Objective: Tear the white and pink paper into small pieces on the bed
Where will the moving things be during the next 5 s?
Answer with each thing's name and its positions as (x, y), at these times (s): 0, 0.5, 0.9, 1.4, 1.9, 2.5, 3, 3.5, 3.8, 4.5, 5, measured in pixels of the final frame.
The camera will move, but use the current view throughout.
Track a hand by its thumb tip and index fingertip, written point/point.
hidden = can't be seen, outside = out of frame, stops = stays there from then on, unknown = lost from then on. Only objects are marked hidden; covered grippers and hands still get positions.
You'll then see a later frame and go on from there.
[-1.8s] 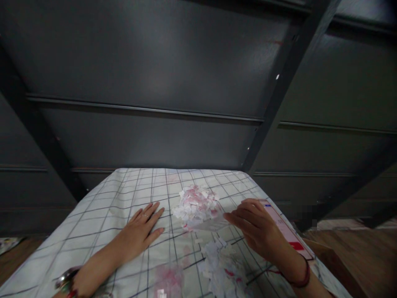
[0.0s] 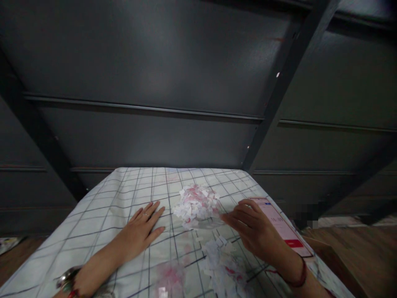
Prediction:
clear plastic ruler: (206, 221) (209, 220) (212, 220) (220, 218) (214, 226) (212, 229) (208, 231) (202, 237) (207, 243) (204, 257) (213, 224)
left hand: (163, 229)/(164, 209) (162, 229)/(164, 209) (163, 229)/(164, 209) (162, 229)/(164, 210) (163, 229)/(163, 209) (162, 229)/(164, 209) (162, 229)/(164, 210) (162, 230)/(164, 210) (162, 229)/(164, 209) (163, 229)/(165, 210) (164, 233)/(171, 232)
right hand: (238, 219)/(222, 218) (238, 218)/(223, 217) (244, 217)/(227, 217) (251, 215)/(233, 213) (246, 221)/(229, 222) (241, 223)/(228, 226) (233, 231)/(221, 230) (224, 240)/(214, 239) (232, 241)/(220, 241) (239, 248)/(222, 245) (247, 221)/(228, 219)

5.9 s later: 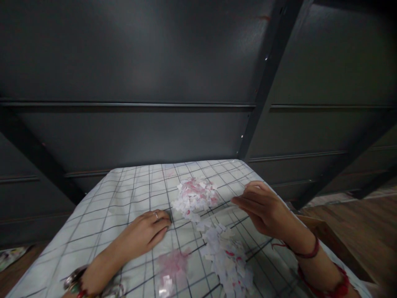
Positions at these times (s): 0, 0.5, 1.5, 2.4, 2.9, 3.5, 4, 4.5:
clear plastic ruler: (217, 209) (213, 205) (212, 209) (214, 216) (219, 221) (200, 209) (189, 214) (201, 220)
pile of mixed white and pink paper scraps: (195, 197) (195, 197) (195, 197) (196, 196) (196, 196) (192, 200) (188, 200) (187, 201)
left hand: (167, 228)/(171, 228) (167, 227)/(172, 228) (167, 226)/(173, 228) (167, 226)/(173, 227) (167, 226)/(173, 227) (164, 227)/(171, 225) (159, 227)/(167, 225) (158, 227)/(166, 226)
right hand: (246, 205)/(230, 203) (245, 201)/(228, 199) (243, 206)/(226, 205) (243, 211)/(227, 211) (244, 211)/(229, 210) (231, 208)/(215, 208) (223, 211)/(208, 213) (234, 217)/(219, 215)

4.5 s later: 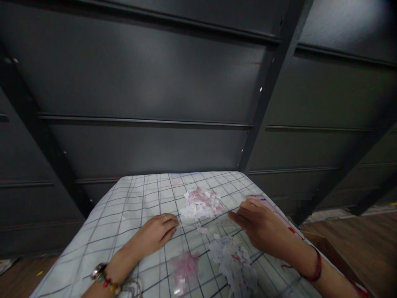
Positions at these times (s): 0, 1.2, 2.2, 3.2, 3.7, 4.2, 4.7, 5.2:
clear plastic ruler: (214, 220) (215, 216) (208, 232) (202, 225) (210, 219) (216, 218) (222, 219) (227, 221)
right hand: (242, 218)/(228, 217) (246, 216)/(230, 213) (237, 232)/(222, 230) (229, 223)/(217, 222) (239, 217)/(226, 216) (243, 209)/(228, 212) (247, 209)/(234, 213) (249, 212)/(237, 217)

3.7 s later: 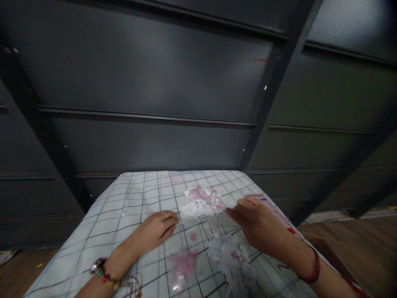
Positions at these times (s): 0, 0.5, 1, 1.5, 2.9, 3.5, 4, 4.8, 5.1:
clear plastic ruler: (211, 218) (217, 217) (223, 218) (228, 220) (215, 207) (212, 214) (211, 216) (215, 226) (212, 240)
left hand: (174, 226)/(180, 226) (175, 226)/(180, 226) (175, 225)/(181, 226) (175, 225)/(181, 226) (170, 224)/(174, 210) (173, 227)/(180, 223) stops
right hand: (241, 216)/(228, 215) (245, 209)/(229, 211) (249, 208)/(235, 213) (251, 212)/(238, 216) (246, 208)/(231, 207) (243, 216)/(227, 214) (241, 216)/(227, 217) (244, 226)/(229, 226) (245, 236)/(228, 239)

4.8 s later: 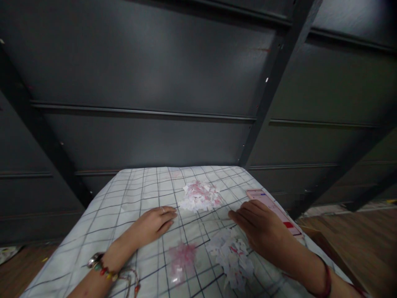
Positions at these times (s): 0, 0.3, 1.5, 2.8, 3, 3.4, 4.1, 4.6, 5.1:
clear plastic ruler: (213, 221) (210, 235) (213, 221) (203, 205) (198, 202) (199, 207) (208, 206) (207, 205) (215, 210)
right hand: (242, 220)/(227, 221) (243, 231)/(226, 233) (241, 218)/(229, 220) (230, 201)/(219, 204) (221, 198)/(214, 203) (221, 201)/(216, 208) (234, 204)/(224, 207) (233, 204)/(224, 207) (243, 207)/(230, 209)

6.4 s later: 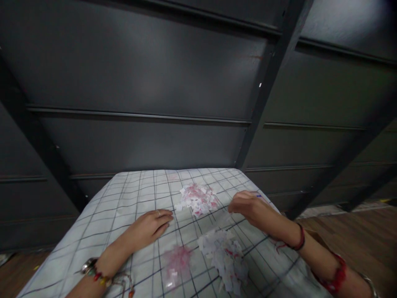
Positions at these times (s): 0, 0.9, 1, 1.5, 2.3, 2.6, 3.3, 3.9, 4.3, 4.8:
clear plastic ruler: (217, 219) (216, 213) (205, 205) (184, 207) (190, 208) (187, 206) (199, 214) (209, 217) (208, 219) (218, 216)
right hand: (241, 208)/(228, 215) (239, 203)/(227, 209) (234, 202)/(221, 204) (198, 202)/(195, 206) (208, 201)/(201, 207) (205, 199)/(199, 203) (221, 202)/(214, 211) (232, 204)/(222, 212) (229, 206)/(220, 216) (242, 204)/(230, 212)

